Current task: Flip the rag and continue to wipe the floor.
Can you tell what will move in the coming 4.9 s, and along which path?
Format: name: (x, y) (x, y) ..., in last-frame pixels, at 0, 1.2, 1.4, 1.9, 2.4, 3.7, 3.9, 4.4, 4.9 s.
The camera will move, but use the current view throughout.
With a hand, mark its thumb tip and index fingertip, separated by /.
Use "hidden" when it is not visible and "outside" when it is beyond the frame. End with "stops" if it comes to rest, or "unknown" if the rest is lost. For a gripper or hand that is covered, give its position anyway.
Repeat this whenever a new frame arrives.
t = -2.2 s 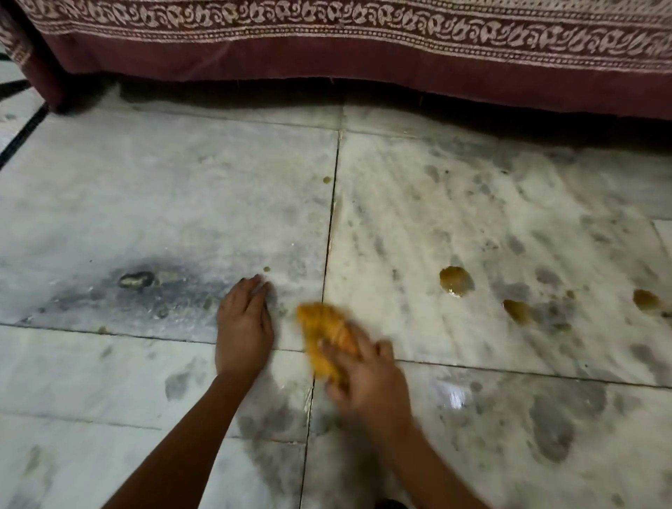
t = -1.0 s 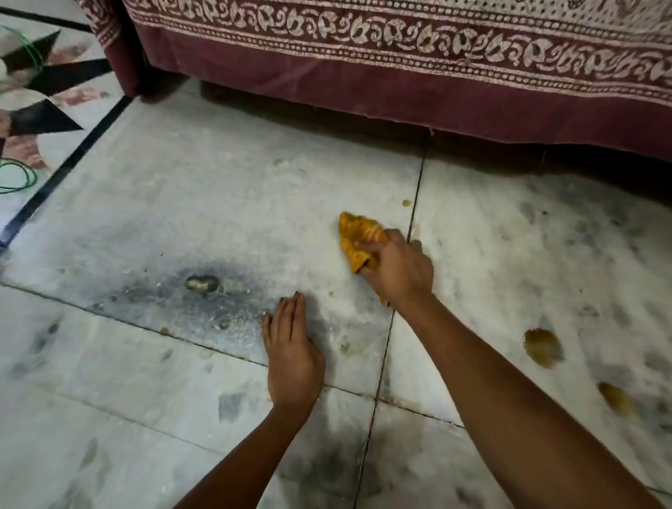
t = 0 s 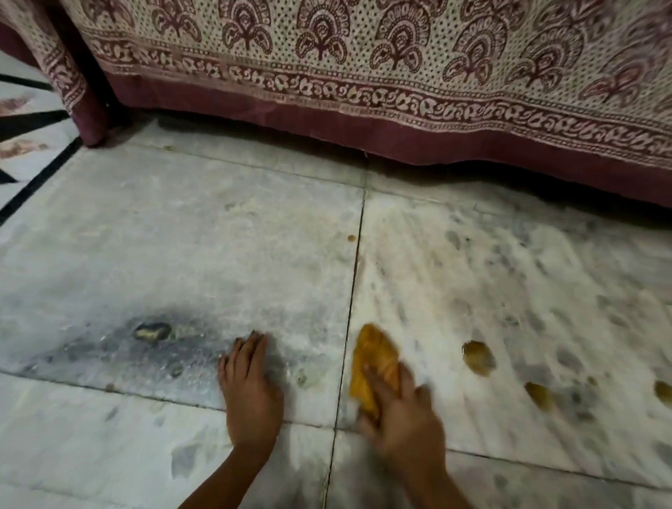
yellow-orange rag: (372, 364) (390, 224) (538, 276) (393, 336) (546, 351) (630, 401) (656, 392) (499, 316) (475, 336)
left hand: (260, 376)/(262, 336) (309, 308)/(293, 288) (310, 308)/(297, 288) (308, 325)/(300, 296) (386, 360)/(392, 328) (418, 357)/(415, 331) (420, 358)/(417, 333) (412, 352)/(403, 319) (410, 351)/(410, 321)
right hand: (352, 418)/(356, 367) (383, 242)/(389, 226) (516, 276)/(542, 269) (391, 378)/(383, 353) (525, 363)/(544, 351) (604, 400)/(625, 390) (613, 383)/(646, 379) (485, 335)/(494, 310) (463, 358)/(476, 335)

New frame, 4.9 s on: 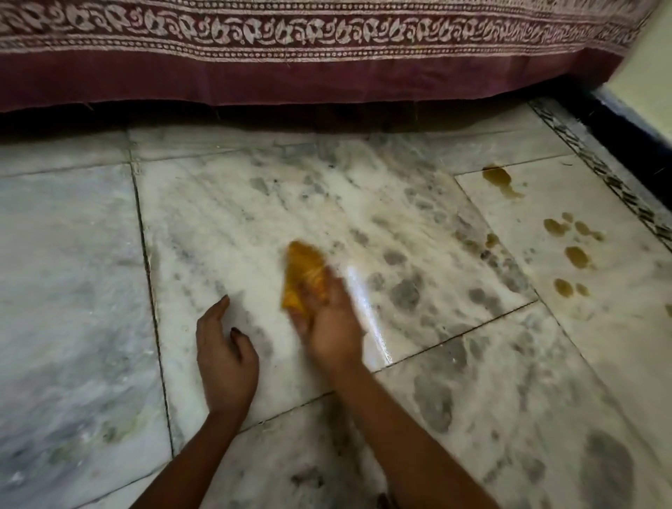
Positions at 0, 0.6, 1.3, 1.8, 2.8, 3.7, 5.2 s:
yellow-orange rag: (303, 277) (373, 299) (496, 348) (522, 293) (508, 280) (412, 227) (354, 207)
left hand: (234, 328)/(224, 297) (242, 330)/(233, 297) (469, 301)/(465, 273) (399, 301)/(394, 280) (374, 263)/(365, 245) (349, 256)/(343, 240) (316, 224)/(302, 206)
right hand: (299, 304)/(307, 275) (364, 321)/(376, 308) (486, 389)/(486, 325) (496, 295)/(512, 277) (496, 300)/(506, 267) (389, 241)/(398, 212) (350, 233)/(344, 203)

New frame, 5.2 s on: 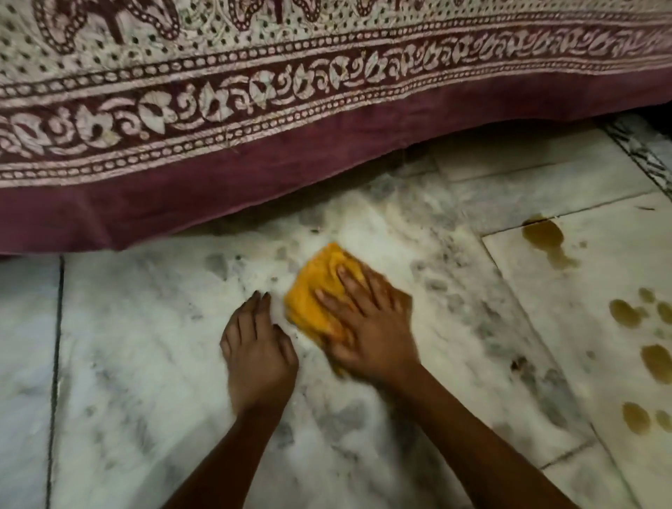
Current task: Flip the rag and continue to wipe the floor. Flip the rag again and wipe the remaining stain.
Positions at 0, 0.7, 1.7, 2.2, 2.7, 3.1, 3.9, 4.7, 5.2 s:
yellow-orange rag: (334, 299) (364, 341) (606, 435) outside (410, 464) (550, 398) outside hidden outside
left hand: (277, 330)/(265, 297) (274, 335)/(271, 299) (301, 406)/(312, 360) (328, 411)/(332, 369) (344, 371)/(345, 330) (348, 394)/(357, 325) (267, 504)/(307, 417) unknown
right hand: (325, 339)/(321, 291) (350, 384)/(350, 330) (572, 456)/(590, 407) outside outside/(393, 455) (519, 413)/(544, 366) (359, 502)/(363, 466) unknown

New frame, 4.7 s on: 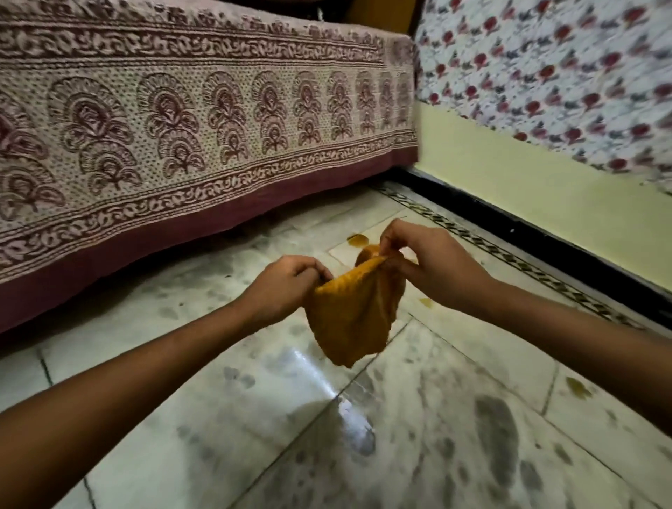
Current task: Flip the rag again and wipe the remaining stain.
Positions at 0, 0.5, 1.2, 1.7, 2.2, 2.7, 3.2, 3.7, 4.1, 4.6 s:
yellow-orange rag: (355, 310) (370, 263) hidden hidden hidden hidden outside outside outside outside
left hand: (326, 264)/(333, 292) (335, 281)/(361, 258) unknown
right hand: (382, 256)/(377, 252) (393, 224)/(385, 221) unknown

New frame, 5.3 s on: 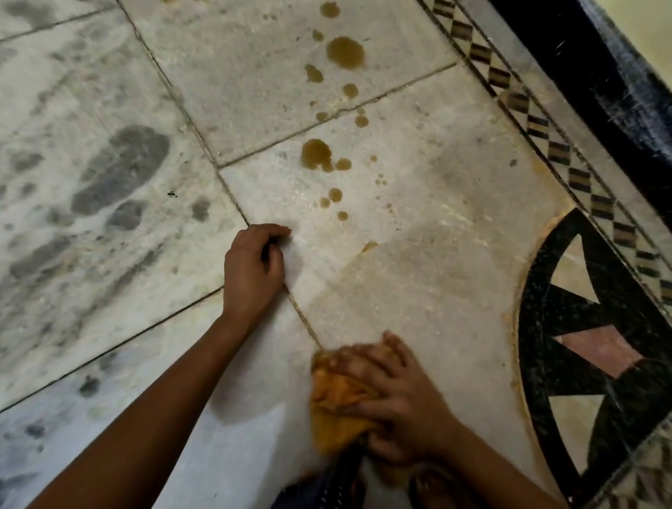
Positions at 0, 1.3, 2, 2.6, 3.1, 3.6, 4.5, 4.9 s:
yellow-orange rag: (341, 404) (327, 234) (406, 190) (505, 187) (281, 150) (299, 129) (145, 158) (420, 143)
left hand: (269, 247)/(286, 232) (236, 236)/(236, 209) (222, 222)/(225, 199) (210, 231)/(210, 198) (205, 226)/(187, 187) (205, 228)/(177, 174) (189, 213)/(140, 157) (190, 227)/(142, 173)
right hand: (357, 427)/(330, 392) (316, 242)/(333, 215) (399, 185)/(421, 170) (495, 177)/(515, 173) (274, 149)/(274, 121) (289, 124)/(293, 98) (148, 171)/(138, 144) (414, 134)/(428, 114)

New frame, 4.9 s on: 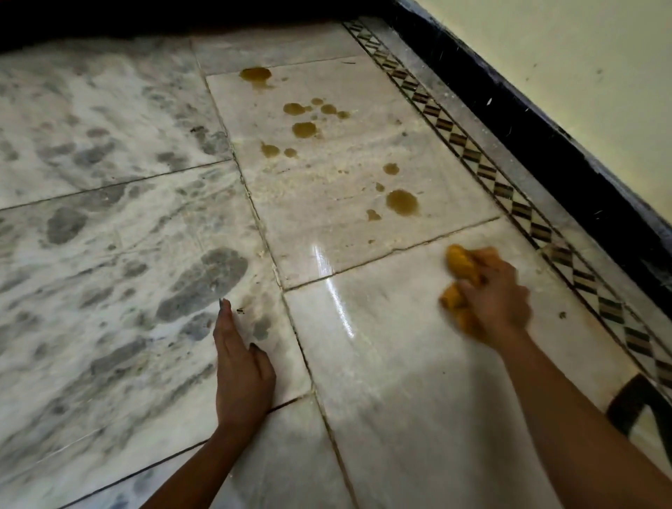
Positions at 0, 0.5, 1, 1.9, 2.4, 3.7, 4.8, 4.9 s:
yellow-orange rag: (466, 285) (317, 390) (607, 382) (513, 250) (525, 312) (424, 431) (398, 312) (352, 380)
left hand: (250, 346)/(225, 298) (255, 326)/(237, 296) (353, 327)/(348, 303) (332, 324)/(332, 286) (328, 321)/(320, 280) (238, 333)/(234, 307) (243, 339)/(253, 310) (248, 340)/(255, 309)
right hand: (462, 278)/(474, 261) (304, 418)/(305, 376) (579, 377)/(603, 369) (479, 260)/(498, 239) (514, 341)/(519, 302) (439, 487)/(416, 438) (363, 342)/(381, 300) (347, 443)/(338, 389)

